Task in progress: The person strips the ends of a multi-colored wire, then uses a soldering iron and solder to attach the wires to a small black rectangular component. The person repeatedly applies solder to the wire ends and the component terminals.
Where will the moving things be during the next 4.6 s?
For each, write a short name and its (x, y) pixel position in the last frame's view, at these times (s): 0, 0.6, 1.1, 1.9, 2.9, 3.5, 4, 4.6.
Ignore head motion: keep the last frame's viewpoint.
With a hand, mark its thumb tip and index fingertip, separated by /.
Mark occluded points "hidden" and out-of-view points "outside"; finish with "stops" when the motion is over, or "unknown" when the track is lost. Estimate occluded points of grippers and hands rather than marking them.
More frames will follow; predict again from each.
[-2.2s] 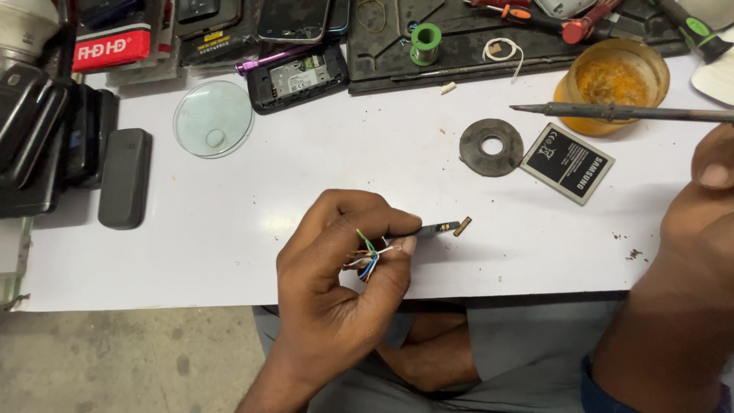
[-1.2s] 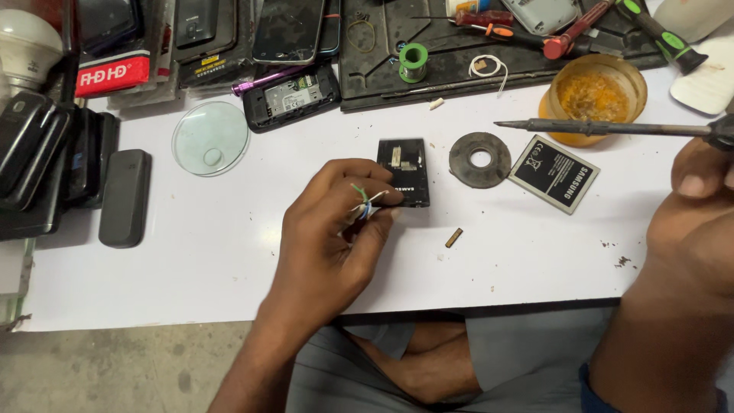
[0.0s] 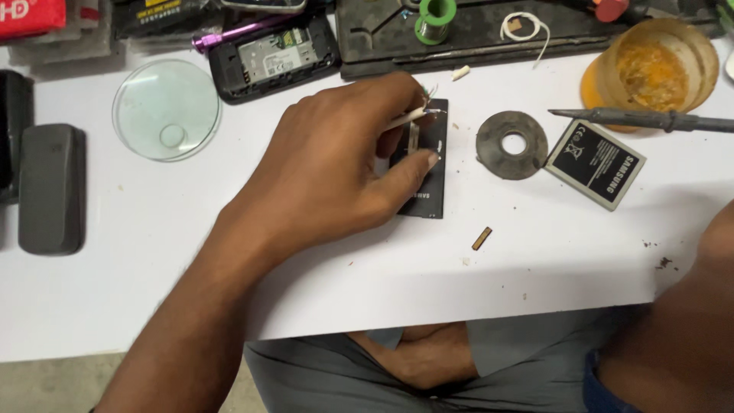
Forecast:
blue and yellow soldering iron: (665, 119) (669, 139) (696, 130) (706, 128) (695, 123) stops
white cable with multi-colored wire ends: (411, 116) (446, 105) (449, 129) (454, 143) stops
left hand: (426, 160)/(409, 126) (436, 124)/(441, 117) (449, 146)/(449, 130) (456, 159)/(456, 143) (455, 162)/(451, 144) stops
right hand: outside/(723, 211) (731, 190)/(721, 222) outside/(733, 200) outside/(724, 154) outside/(717, 153) outside/(717, 154) stops

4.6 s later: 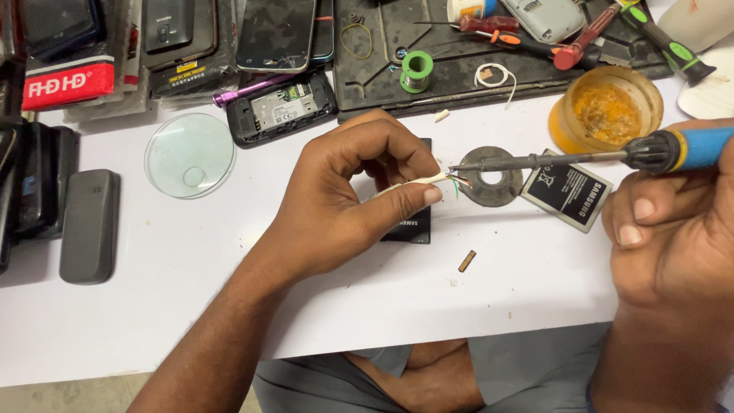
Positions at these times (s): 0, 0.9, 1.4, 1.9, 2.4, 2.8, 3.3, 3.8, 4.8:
blue and yellow soldering iron: (651, 153) (658, 150) (694, 140) (613, 164) (646, 149) (604, 161) (641, 146) (584, 161) (583, 159)
white cable with multi-colored wire ends: (429, 179) (431, 181) (464, 211) (480, 232) (464, 220) (479, 232) (459, 203) (464, 215) (465, 217)
left hand: (436, 196)/(426, 181) (436, 196)/(430, 183) (459, 223)/(462, 213) (468, 240)/(475, 233) (460, 228)/(463, 222) (469, 239)/(481, 224) (455, 215)/(460, 199) (456, 228)/(460, 213) (460, 229)/(467, 209)
right hand: outside/(675, 177) outside/(674, 180) (606, 220)/(613, 195) (542, 242)/(603, 223) (528, 220)/(608, 166) (524, 227)/(596, 207) (522, 242)/(613, 206) (499, 242)/(586, 210) (511, 232)/(584, 210)

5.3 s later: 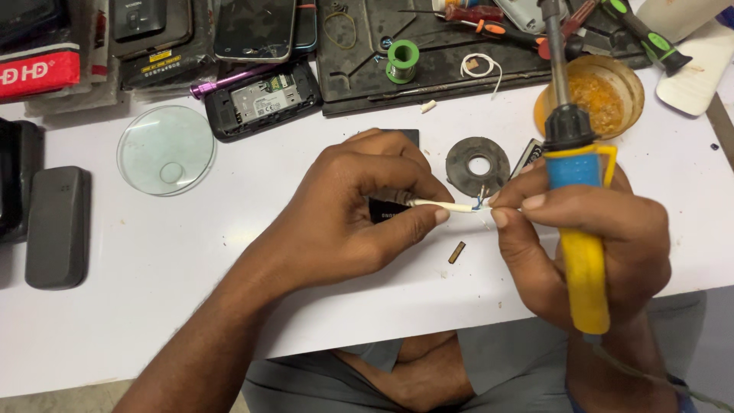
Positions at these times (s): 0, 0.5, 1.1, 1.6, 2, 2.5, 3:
blue and yellow soldering iron: (571, 147) (576, 139) (563, 144) (554, 148) (578, 134) (631, 119) (597, 150)
white cable with multi-colored wire ends: (450, 206) (436, 199) (451, 195) (440, 195) (454, 209) (445, 187) (446, 213)
left hand: (438, 221)/(442, 209) (447, 216)/(440, 203) (436, 207)/(438, 191) (436, 209)/(436, 185) (441, 222)/(450, 200) (449, 207)/(446, 188) (455, 231)/(459, 207)
right hand: (499, 209)/(549, 199) (498, 199)/(561, 183) (497, 198)/(538, 191) (492, 196)/(531, 191) (506, 202)/(576, 184) (526, 195)/(612, 172) (495, 210)/(578, 196)

